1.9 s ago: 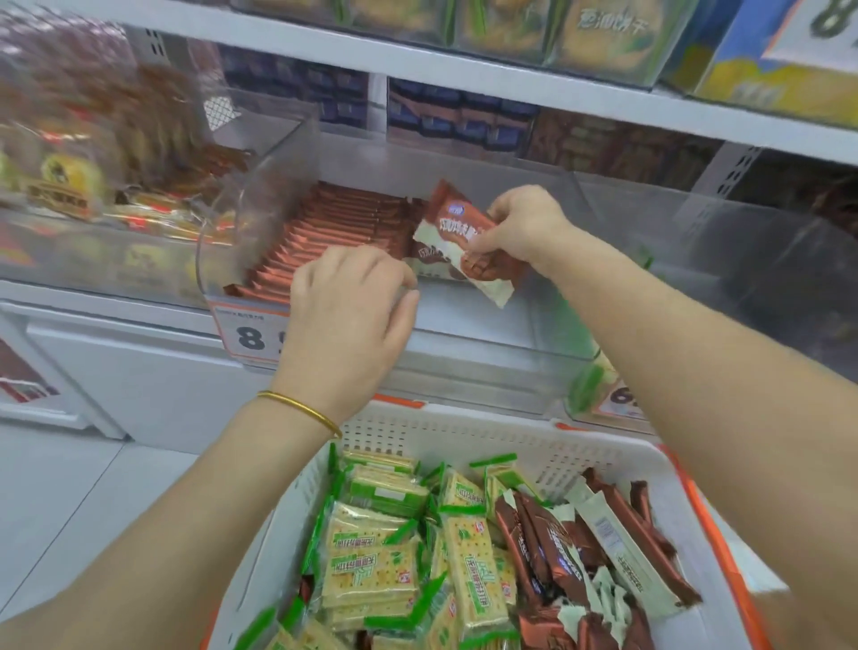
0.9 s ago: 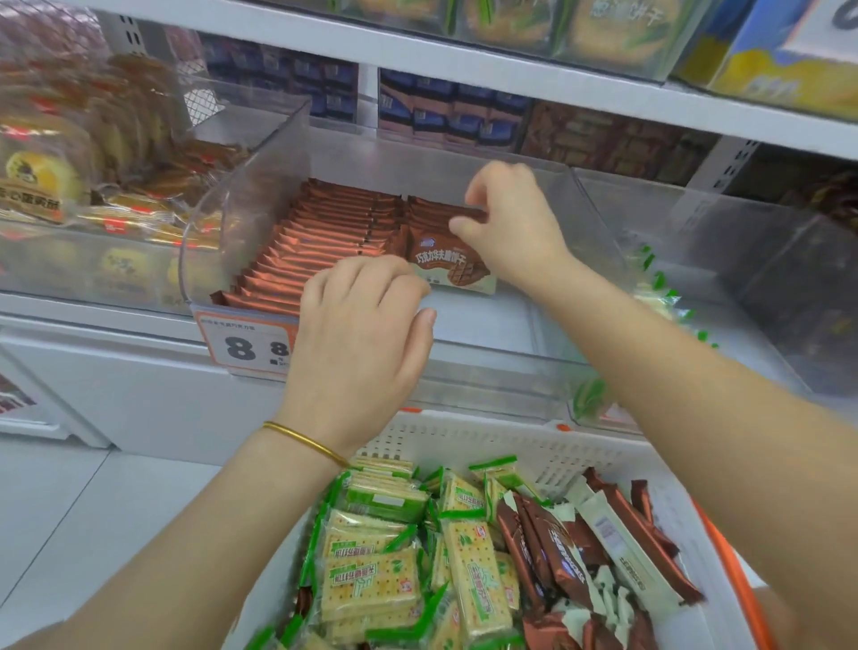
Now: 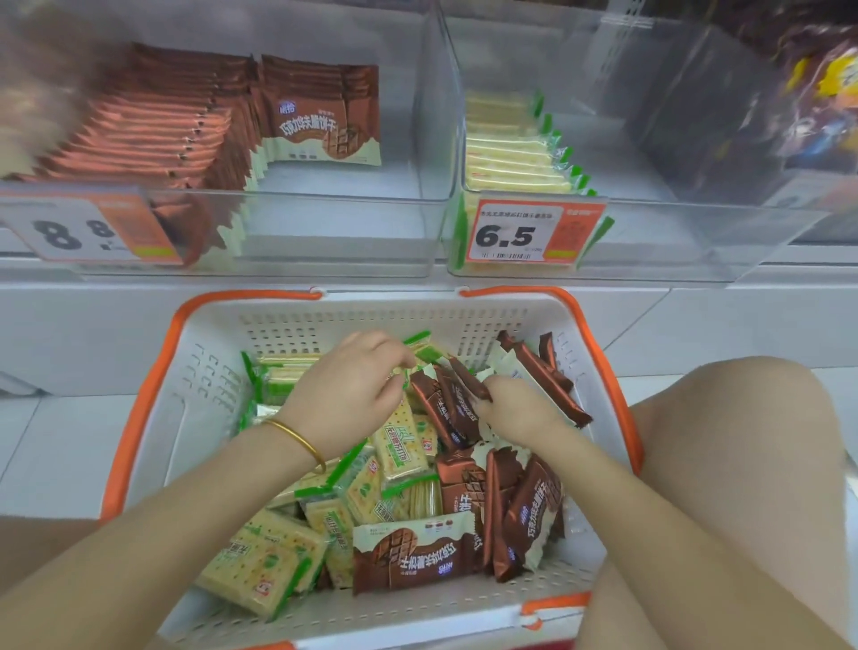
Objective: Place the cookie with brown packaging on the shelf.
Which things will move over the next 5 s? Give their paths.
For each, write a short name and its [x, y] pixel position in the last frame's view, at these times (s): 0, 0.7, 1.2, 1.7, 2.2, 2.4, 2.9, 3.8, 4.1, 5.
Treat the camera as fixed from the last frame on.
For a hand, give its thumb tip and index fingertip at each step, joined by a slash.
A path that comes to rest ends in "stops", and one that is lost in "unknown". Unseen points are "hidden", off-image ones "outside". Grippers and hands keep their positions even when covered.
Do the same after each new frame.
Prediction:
brown chocolate wafer cookie pack: [471, 382] [416, 348] [383, 316] [331, 132] [319, 135] stops
brown chocolate wafer cookie pack: [539, 382] [539, 382] [539, 382] [539, 382] [539, 382] [539, 382] [539, 382] [506, 370] [441, 376] [319, 94]
left hand: [404, 369]/[418, 356] [411, 386]/[421, 323] [361, 328]/[387, 298] [232, 170]/[239, 174] [234, 163]/[246, 184] [230, 163]/[243, 176] [390, 343]/[395, 340] [438, 396]/[444, 352] [440, 397]/[441, 361] [180, 120]/[181, 99]
right hand: [480, 399]/[485, 406] [425, 306]/[398, 355] [376, 306]/[379, 296] [324, 124]/[321, 110] [322, 121]/[313, 68] [317, 127]/[319, 60] [474, 340]/[470, 336] [498, 346]/[518, 326] [432, 344]/[427, 346] [301, 80]/[326, 79]

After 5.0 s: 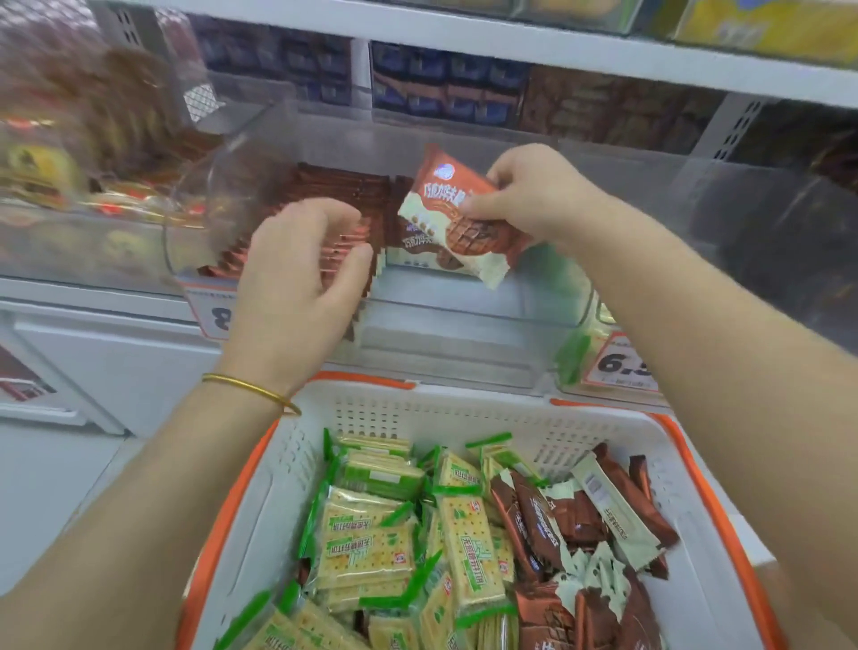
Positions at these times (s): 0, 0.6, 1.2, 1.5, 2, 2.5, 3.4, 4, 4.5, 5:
brown chocolate wafer cookie pack: [463, 221] [426, 244] [430, 244] [430, 244] [430, 244] [430, 244] [430, 244] hidden hidden hidden
brown chocolate wafer cookie pack: [536, 523] [536, 523] [536, 523] [536, 523] [536, 496] [546, 485] [499, 313] [428, 245] [424, 251] [435, 255]
left hand: [365, 246]/[364, 227] [386, 279]/[382, 290] [420, 306]/[429, 297] [510, 480]/[509, 482] [494, 494]/[508, 485] [523, 519]/[509, 408] [471, 345]/[468, 348] [390, 292]/[388, 291] [390, 289]/[386, 291] [503, 472]/[505, 463]
right hand: [450, 210]/[472, 211] [441, 243]/[460, 203] [462, 244]/[472, 218] [577, 506]/[579, 503] [555, 513]/[560, 517] [585, 469]/[560, 467] [504, 298]/[509, 317] [440, 238]/[448, 219] [433, 240]/[450, 197] [568, 483]/[565, 482]

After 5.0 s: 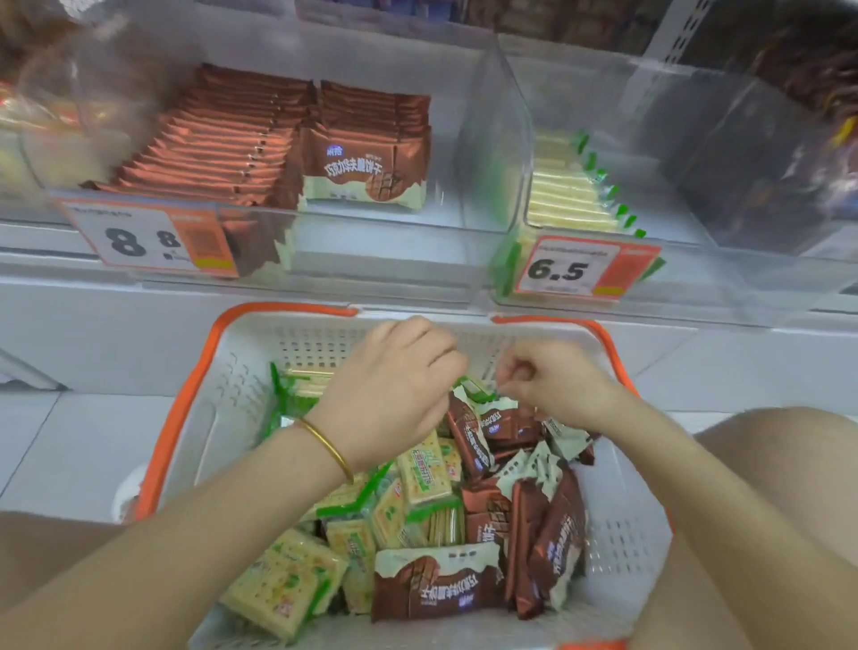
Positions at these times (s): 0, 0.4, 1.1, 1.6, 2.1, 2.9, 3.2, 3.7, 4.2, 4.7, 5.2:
brown chocolate wafer cookie pack: [469, 433] [468, 430] [455, 375] [368, 311] [359, 163] [362, 177] stops
brown chocolate wafer cookie pack: [488, 512] [488, 512] [488, 512] [488, 512] [488, 512] [488, 512] [488, 512] [487, 517] [458, 421] [408, 371] [373, 139]
left hand: [438, 381]/[443, 375] [435, 400]/[445, 392] [455, 402]/[458, 349] [348, 307]/[389, 256] [301, 233]/[309, 211] [336, 239]/[347, 217] [432, 389]/[424, 394] [424, 406]/[428, 400] [455, 409]/[452, 388] [399, 359]/[414, 339] [281, 191]/[257, 118]
right hand: [505, 389]/[500, 388] [467, 434]/[485, 419] [456, 358]/[430, 404] [373, 309]/[380, 275] [365, 161]/[382, 142] [361, 127]/[375, 96] [477, 401]/[472, 400] [487, 498]/[483, 479] [487, 377]/[493, 379] [444, 356]/[450, 292] [370, 142]/[375, 113]

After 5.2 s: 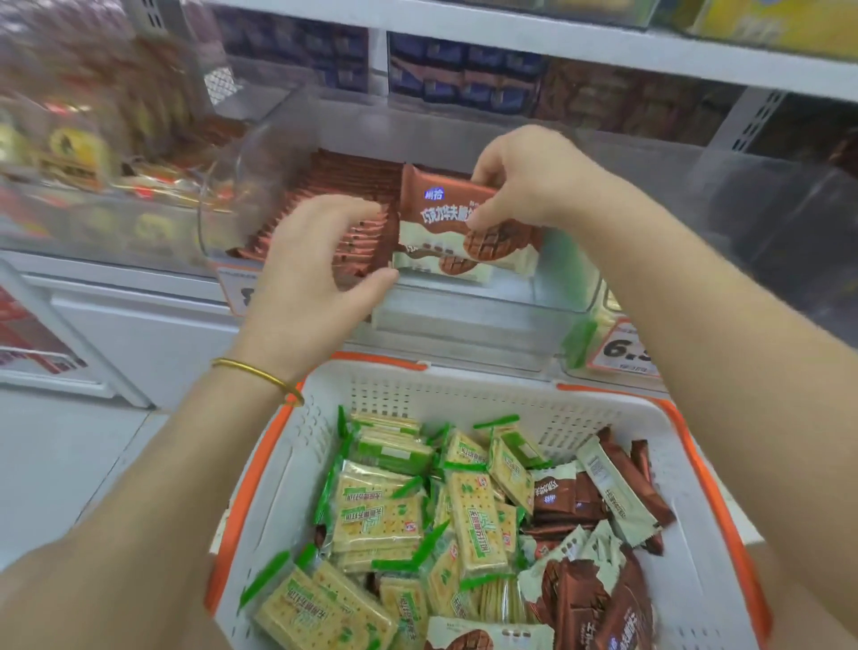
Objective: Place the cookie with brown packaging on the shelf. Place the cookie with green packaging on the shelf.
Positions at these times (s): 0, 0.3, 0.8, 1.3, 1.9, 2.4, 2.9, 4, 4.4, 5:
brown chocolate wafer cookie pack: [466, 224] [446, 250] stops
green-edged cracker pack: [476, 523] [476, 523] [476, 523] [476, 523] [486, 512] [638, 482] [846, 231] [692, 237] [742, 243] [742, 243]
green-edged cracker pack: [511, 474] [511, 474] [511, 474] [511, 474] [511, 474] [511, 474] [511, 474] [511, 474] [511, 474] [558, 490]
left hand: [392, 269]/[379, 209] [419, 319]/[424, 281] [424, 326]/[430, 281] [474, 453]/[483, 441] [475, 458]/[479, 438] [606, 441]/[615, 418] [720, 254]/[712, 217] [716, 278]/[669, 289] [697, 345]/[692, 355] [570, 479]/[563, 468]
right hand: [464, 227]/[470, 202] [456, 252]/[460, 224] [447, 252]/[473, 193] [509, 460]/[516, 458] [478, 565]/[499, 516] [644, 503]/[626, 446] [842, 241]/[856, 229] [715, 222]/[716, 204] [744, 199]/[757, 201] [658, 492]/[647, 479]

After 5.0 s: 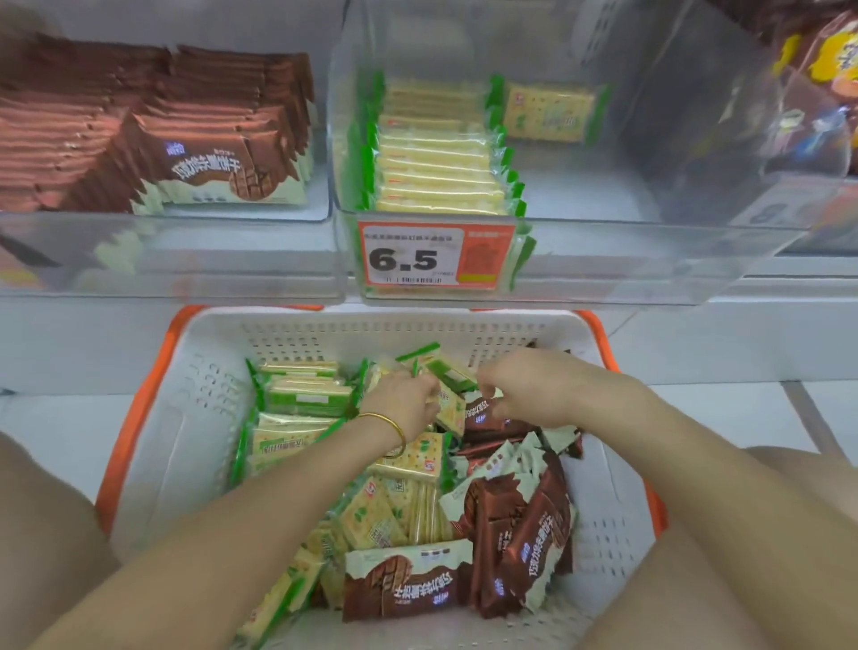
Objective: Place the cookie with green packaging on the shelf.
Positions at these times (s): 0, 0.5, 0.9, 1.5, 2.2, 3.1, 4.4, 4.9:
green-edged cracker pack: [449, 407] [453, 428] [470, 384] [593, 108] [542, 124] [546, 114] [546, 114] hidden
green-edged cracker pack: [410, 456] [410, 456] [410, 456] [410, 456] [410, 456] [410, 456] [460, 444] [620, 69]
left hand: [435, 400]/[433, 389] [432, 394]/[444, 383] [460, 387]/[463, 350] [483, 168]/[446, 167] [476, 175]/[441, 188] [469, 167]/[480, 164] [443, 450]/[452, 420] [529, 55]/outside
right hand: [493, 405]/[490, 393] [438, 401]/[433, 330] [503, 374]/[525, 315] [599, 111]/[653, 65] [551, 122]/[611, 98] [597, 68]/[612, 58] [507, 418]/[525, 443] [639, 72]/[660, 24]

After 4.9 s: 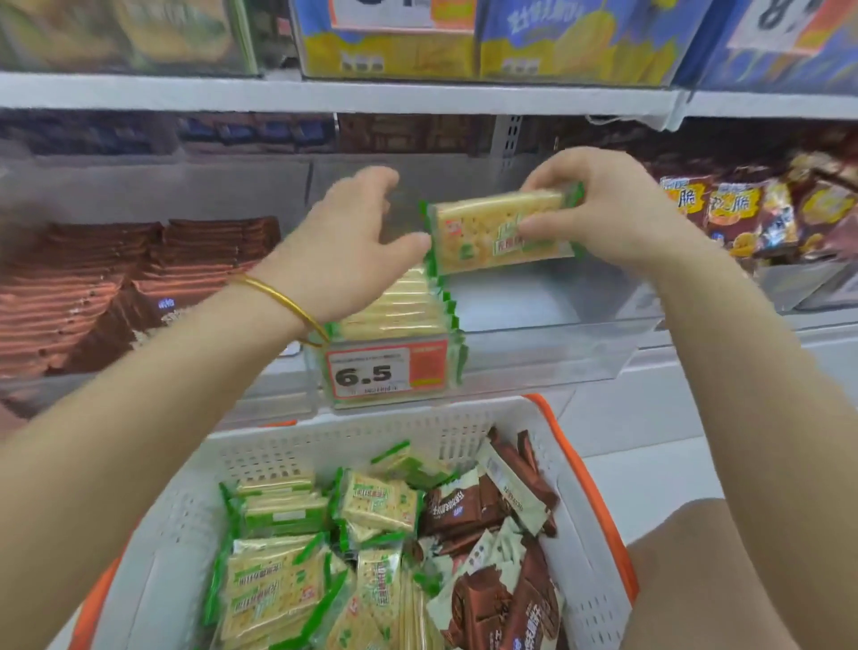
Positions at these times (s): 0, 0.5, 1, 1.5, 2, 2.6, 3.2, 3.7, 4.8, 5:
green-edged cracker pack: [500, 230] [472, 249] [468, 253] [462, 255] [462, 255] [462, 255] [462, 255] hidden hidden hidden
green-edged cracker pack: [379, 503] [379, 503] [379, 503] [372, 500] [376, 475] [466, 386] [507, 231] [474, 261] [458, 267] [458, 267]
left hand: [435, 234]/[408, 179] [415, 286]/[395, 291] [395, 278]/[384, 294] [326, 463]/[312, 483] [371, 476]/[344, 475] [446, 430]/[425, 376] [433, 285]/[421, 254] [435, 292]/[431, 281] [331, 476]/[330, 465] [334, 474]/[329, 467]
right hand: [514, 231]/[519, 204] [484, 245]/[497, 212] [477, 251]/[504, 206] [377, 523]/[385, 488] [387, 511]/[398, 464] [490, 378]/[494, 342] [524, 230]/[544, 204] [501, 259]/[516, 238] [398, 472]/[417, 448] [394, 470]/[408, 453]

